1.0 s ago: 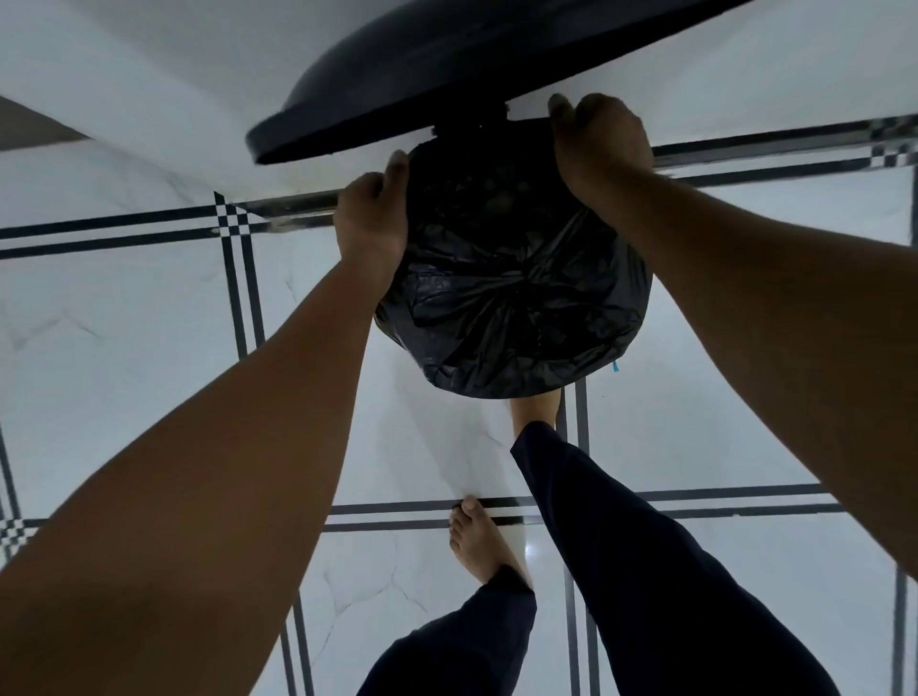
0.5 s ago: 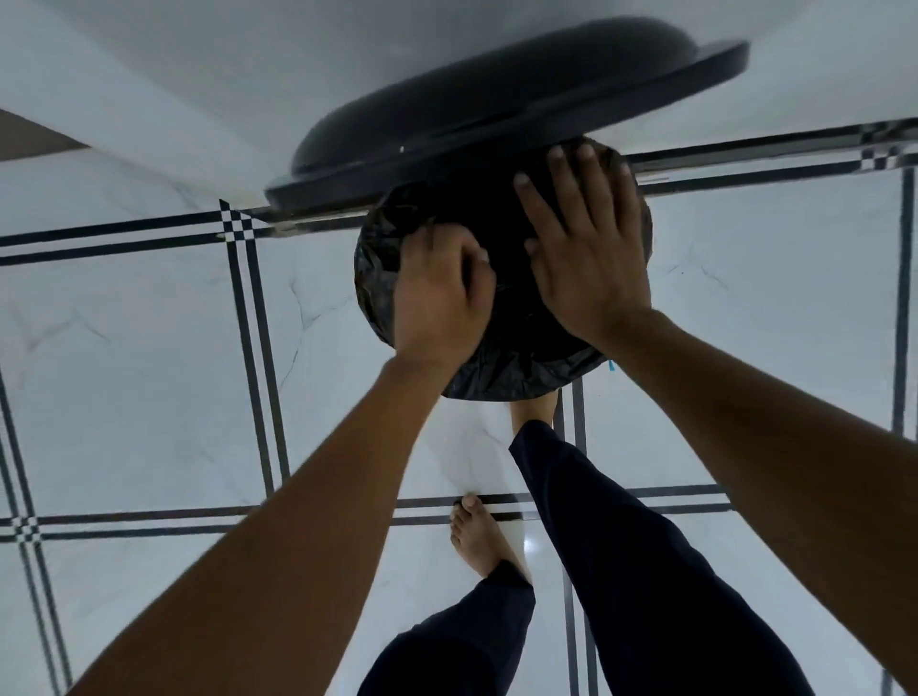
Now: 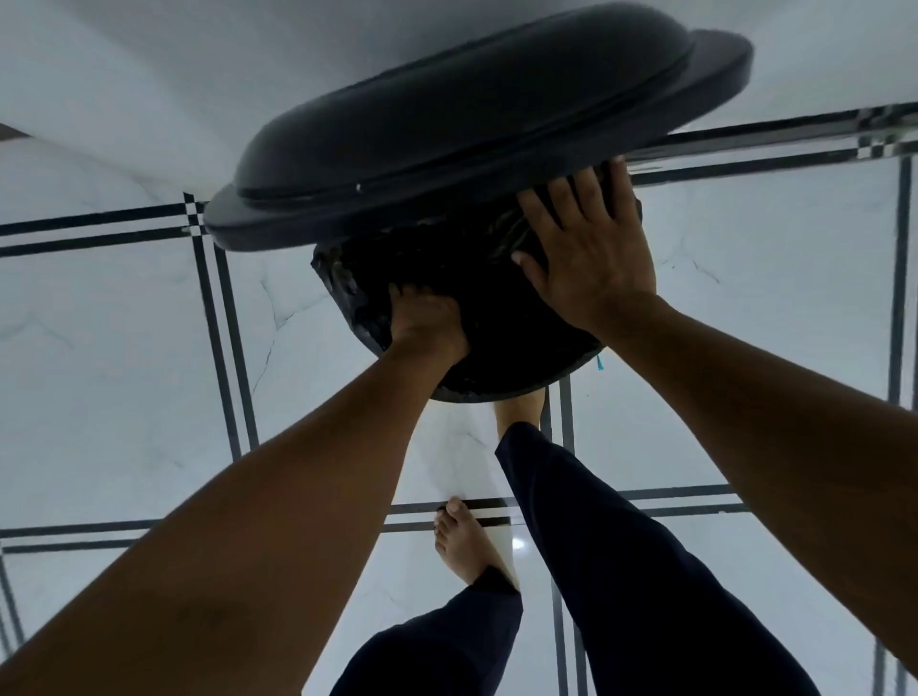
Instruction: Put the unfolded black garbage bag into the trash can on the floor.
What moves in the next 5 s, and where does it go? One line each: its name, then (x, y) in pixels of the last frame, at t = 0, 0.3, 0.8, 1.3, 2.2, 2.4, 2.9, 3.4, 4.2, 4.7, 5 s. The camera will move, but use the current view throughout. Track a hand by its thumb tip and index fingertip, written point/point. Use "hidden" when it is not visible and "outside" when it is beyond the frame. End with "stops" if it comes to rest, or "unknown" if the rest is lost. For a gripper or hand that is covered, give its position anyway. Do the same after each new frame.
black garbage bag: (485, 273) (483, 266) (476, 254) (473, 251) (473, 265) (479, 269) (485, 261) (476, 260) stops
left hand: (471, 337)/(438, 295) (499, 279)/(491, 265) (483, 265)/(463, 254) (532, 298)/(498, 267) (396, 228)/(355, 180) (352, 178)/(368, 201) (344, 196)/(360, 222) (380, 169)/(356, 183) (397, 362)/(378, 358) (385, 397)/(397, 411) (379, 390)/(393, 400)
right hand: (520, 245)/(530, 167) (534, 248)/(528, 169) (534, 243)/(532, 167) (535, 248)/(528, 170) (505, 195)/(547, 112) (507, 135)/(532, 130) (546, 95)/(552, 119) (497, 128)/(522, 112) (573, 224)/(635, 181) (583, 267)/(644, 202) (585, 261)/(648, 209)

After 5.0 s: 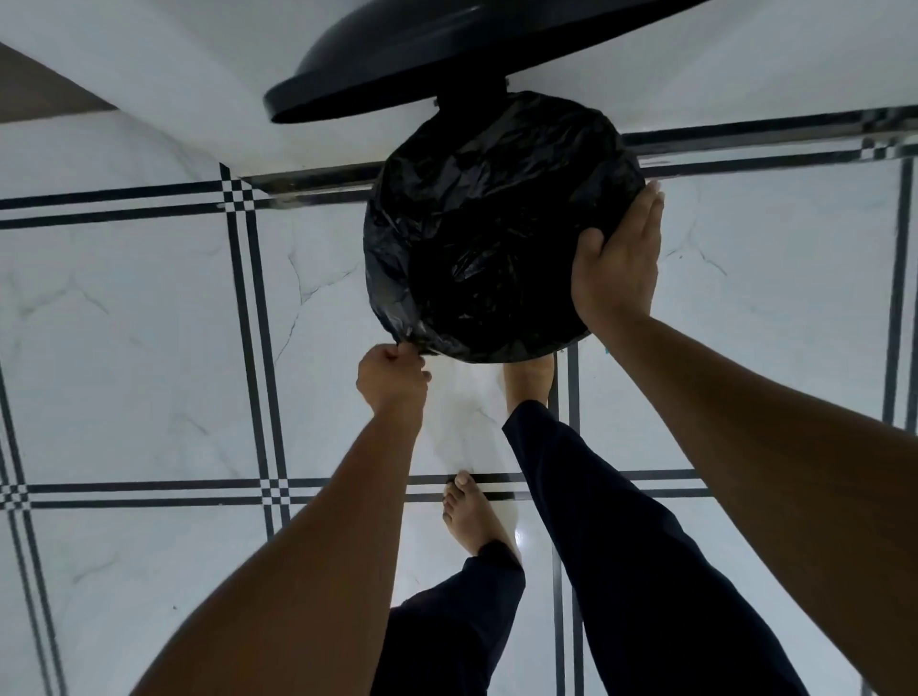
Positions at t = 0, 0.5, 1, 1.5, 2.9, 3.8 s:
left hand: (403, 350)/(417, 359) (368, 265)/(392, 277) (332, 218)/(348, 211) (380, 146)/(406, 183) (444, 284)/(442, 267) (439, 74)/outside
right hand: (601, 232)/(659, 187) (644, 214)/(639, 230) (650, 144)/(647, 136) (573, 74)/(575, 107) (558, 238)/(562, 202) (576, 104)/outside

